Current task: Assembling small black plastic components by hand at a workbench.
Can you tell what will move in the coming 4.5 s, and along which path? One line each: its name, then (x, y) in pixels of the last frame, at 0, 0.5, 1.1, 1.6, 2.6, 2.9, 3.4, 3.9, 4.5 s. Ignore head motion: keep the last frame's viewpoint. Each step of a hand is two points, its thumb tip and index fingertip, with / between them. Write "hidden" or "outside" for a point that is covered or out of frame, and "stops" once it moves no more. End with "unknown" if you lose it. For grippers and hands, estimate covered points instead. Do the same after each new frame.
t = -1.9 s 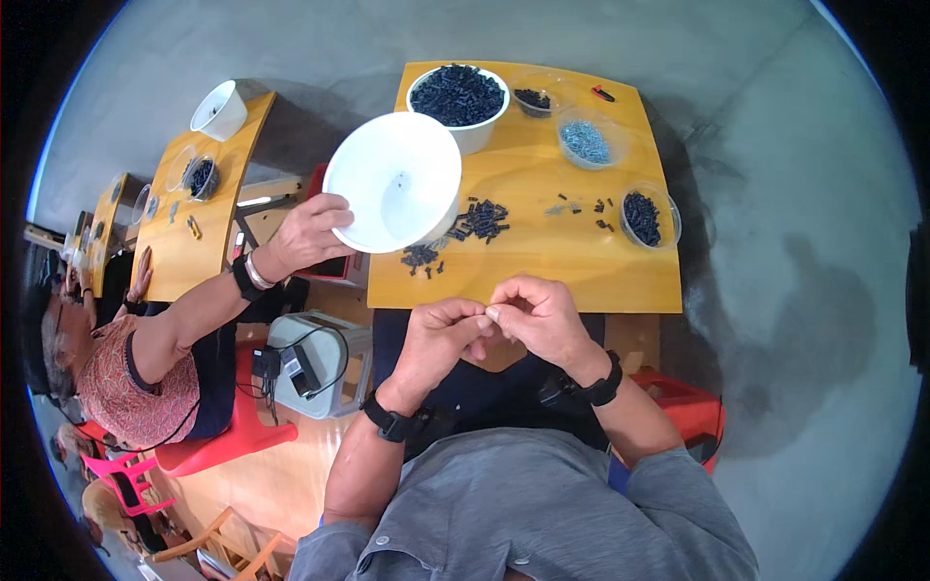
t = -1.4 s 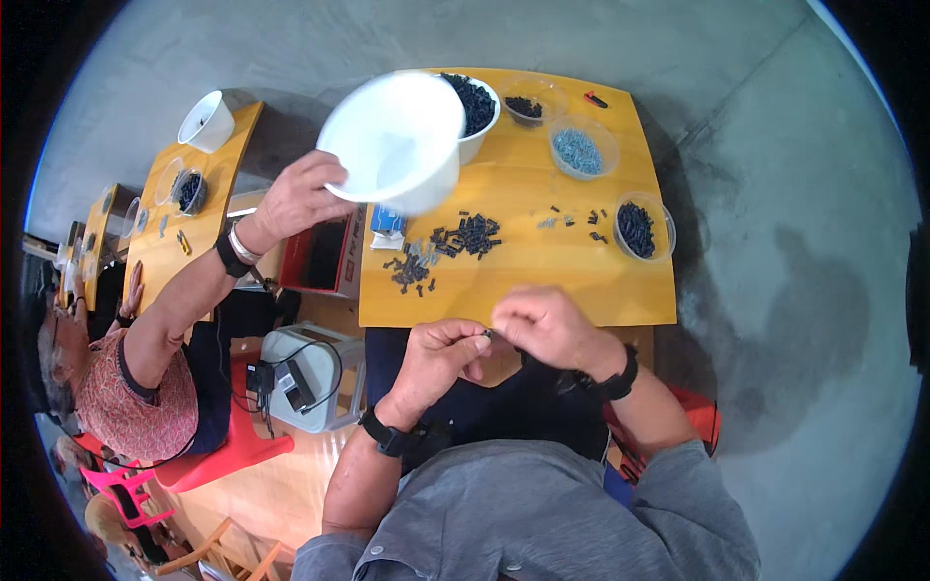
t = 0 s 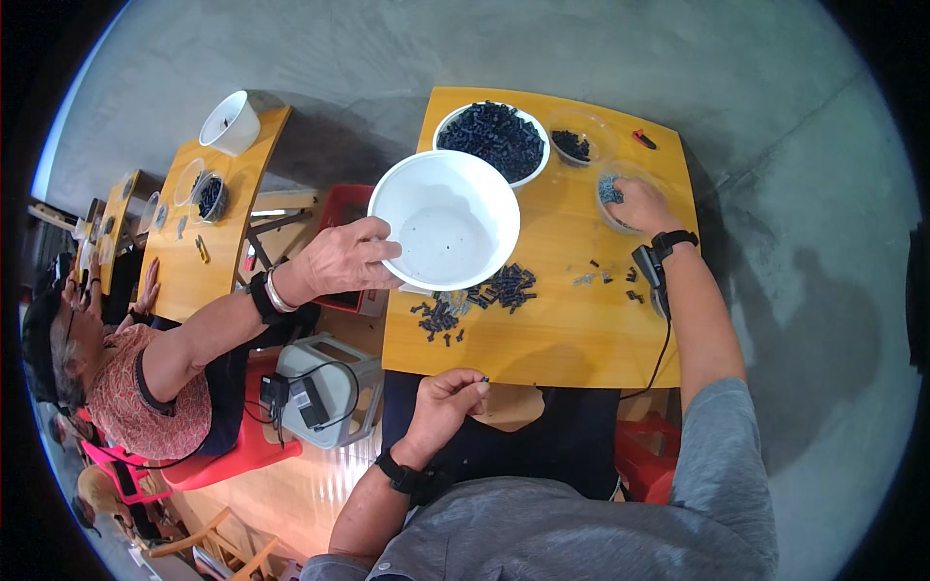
white tub full of black parts: (491, 142) (491, 142) (496, 142) (504, 136) (524, 147) (532, 128) (541, 114) (545, 100) (524, 112)
mostly empty white tub: (443, 219) (443, 219) (443, 219) (443, 219) (443, 219) (443, 219) (443, 219) (404, 197) (403, 185)
small black component with blue insert: (485, 379) (482, 384) (449, 380) (446, 377) (442, 374) (388, 360) (404, 315) hidden hidden
left hand: (484, 385)/(488, 384) (480, 390)/(484, 389) (445, 384)/(449, 383) (443, 381)/(448, 380) (438, 382)/(443, 379) (387, 369)/(395, 365) (404, 326)/(404, 317) (429, 282)/(432, 272) (434, 256)/(436, 251)
right hand: (614, 206)/(620, 190) (560, 138)/(563, 157) (534, 134)/(541, 156) (548, 130)/(550, 149) (568, 142)/(569, 161) (580, 128)/(578, 148) (593, 116)/(589, 135) (601, 97)/(600, 117) (587, 93)/(590, 118)

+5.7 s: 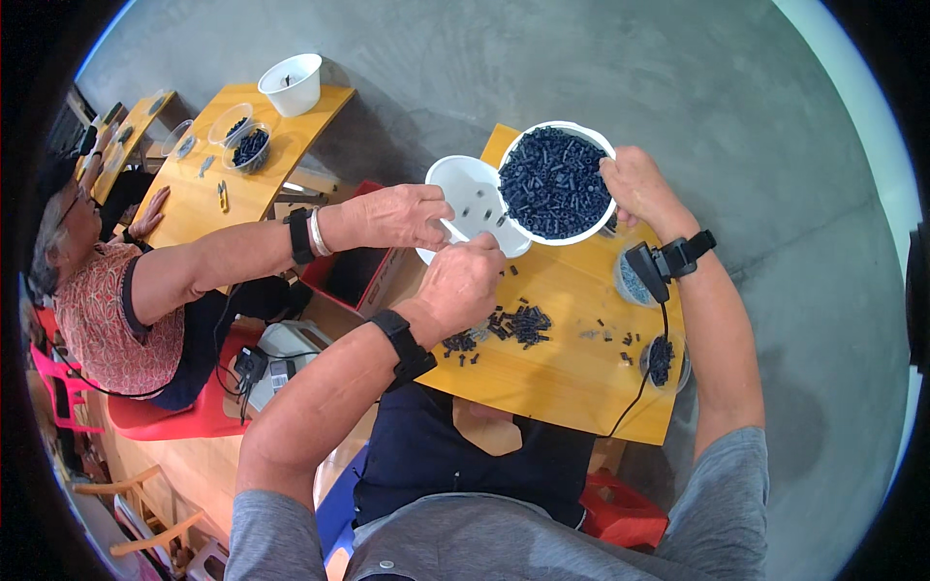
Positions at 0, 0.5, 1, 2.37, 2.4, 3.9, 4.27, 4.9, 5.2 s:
white tub full of black parts: (557, 183) (550, 181) (544, 181) (585, 179) (587, 180) (547, 200) stops
mostly empty white tub: (471, 205) (467, 203) (462, 202) (476, 188) (478, 187) (159, 171) stops
small black component with blue insert: hidden hidden hidden hidden hidden (458, 412) (468, 435) (459, 440) (455, 435)
left hand: (488, 277)/(492, 273) (489, 273)/(491, 271) (489, 270)/(493, 269) (486, 264)/(487, 262) (485, 265)/(487, 262) (453, 419)/(456, 414) (465, 440)/(466, 434) (456, 444)/(456, 438) (451, 438)/(454, 438)
right hand: (609, 162)/(610, 182) (601, 161)/(606, 184) (591, 158)/(597, 172) (626, 194)/(616, 204) (627, 198)/(618, 207) (580, 292)/(572, 299) (536, 363)/(533, 364) (531, 368)/(531, 367) (540, 350)/(539, 349)

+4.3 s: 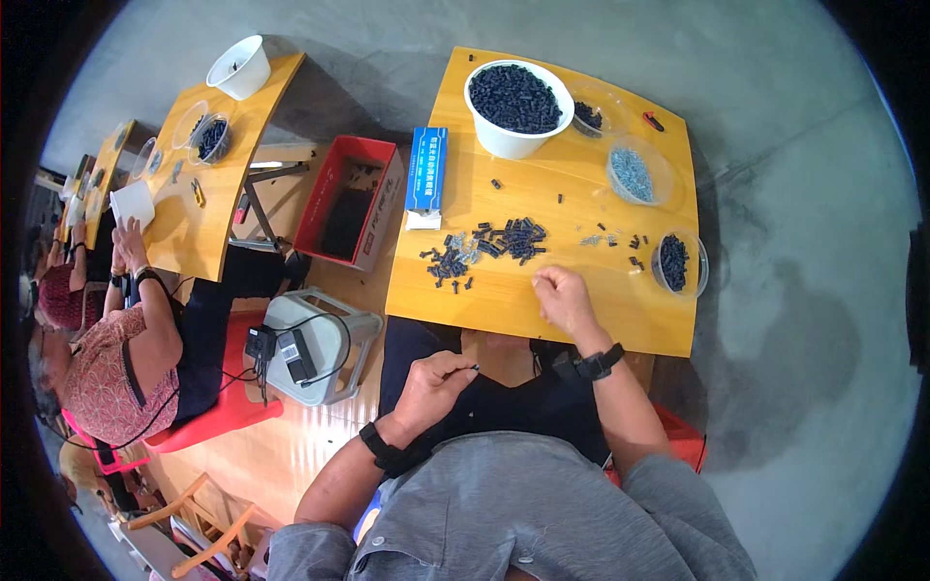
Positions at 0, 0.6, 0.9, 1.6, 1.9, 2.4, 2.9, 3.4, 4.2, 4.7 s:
left hand: (472, 373)/(473, 367) (467, 380)/(468, 374) (461, 374)/(465, 373) (461, 372)/(467, 373) (463, 371)/(468, 372) (463, 372)/(470, 372) (455, 379)/(461, 378) (434, 369)/(442, 365) (431, 357)/(439, 357) (429, 355)/(438, 354)
right hand: (538, 279)/(535, 282) (533, 286)/(534, 285) (539, 266)/(538, 265) (504, 190)/(508, 188) (512, 188)/(509, 187) (525, 202)/(525, 202) (511, 23)/(510, 25) (501, 47)/(489, 47) (514, 78)/(519, 85) (486, 80)/(476, 68)

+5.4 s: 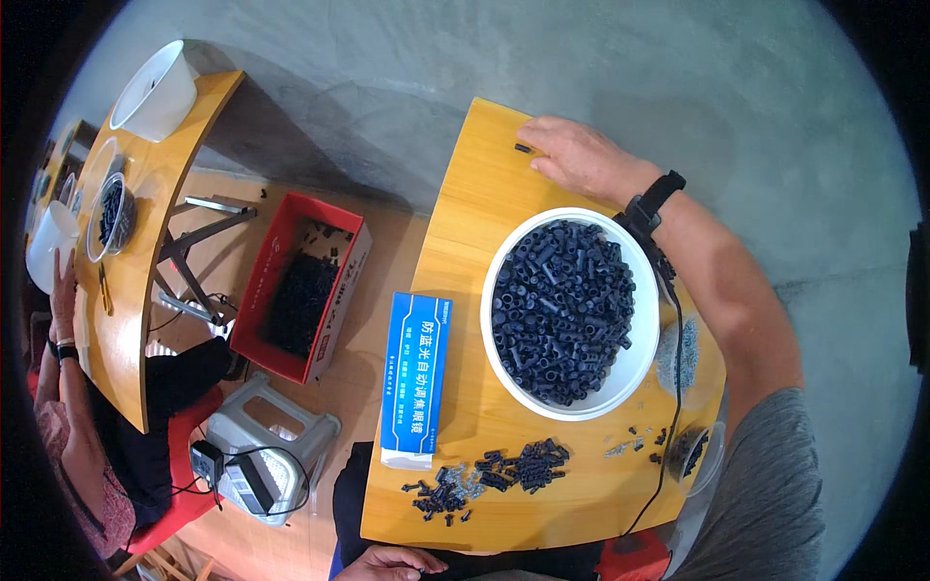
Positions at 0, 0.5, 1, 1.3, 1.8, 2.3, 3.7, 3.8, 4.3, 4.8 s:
small black component with blue insert: hidden hidden hidden hidden (434, 560) (434, 550) (468, 578) (468, 579) (470, 575) (513, 580)
left hand: (417, 574)/(429, 571) (419, 575)/(429, 572) (418, 577)/(429, 573) (417, 573)/(426, 570) (428, 565)/(439, 560) (429, 554)/(438, 549) outside/(468, 579) outside/(468, 579) outside/(468, 576) outside/(510, 579)
right hand: (541, 161)/(525, 137) (542, 138)/(535, 135) (528, 151)/(528, 148) (602, 124)/(600, 123) (632, 407)/(630, 403) (579, 421)/(580, 418) (611, 430)/(611, 429) (605, 424)/(607, 425) (609, 418)/(607, 414) (591, 545)/(584, 547)

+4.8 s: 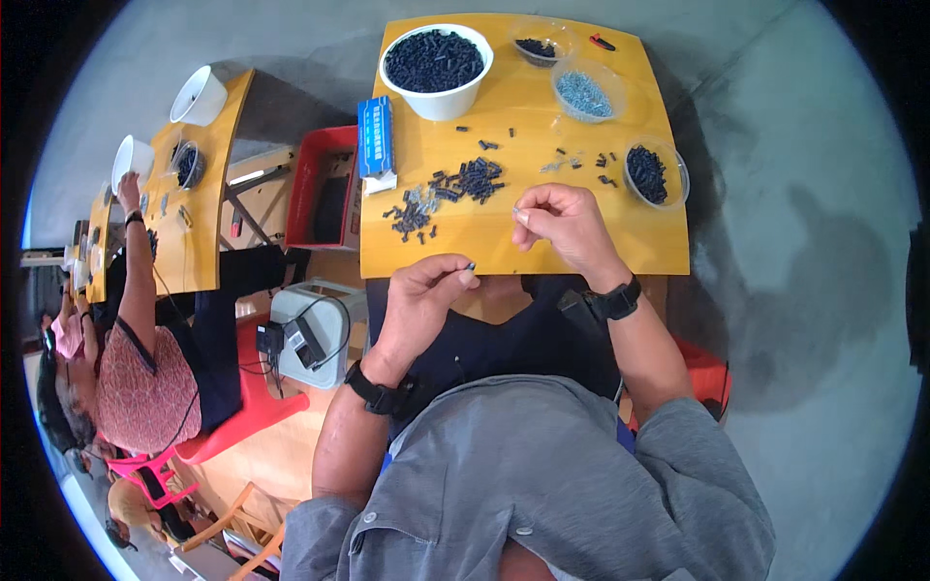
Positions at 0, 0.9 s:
small black component with blue insert: (471, 266) (474, 295)
tiny metal spring: (514, 212) (490, 275)
left hand: (464, 275)/(469, 267) (467, 305)/(474, 296)
right hand: (526, 210)/(521, 214) (502, 275)/(492, 274)

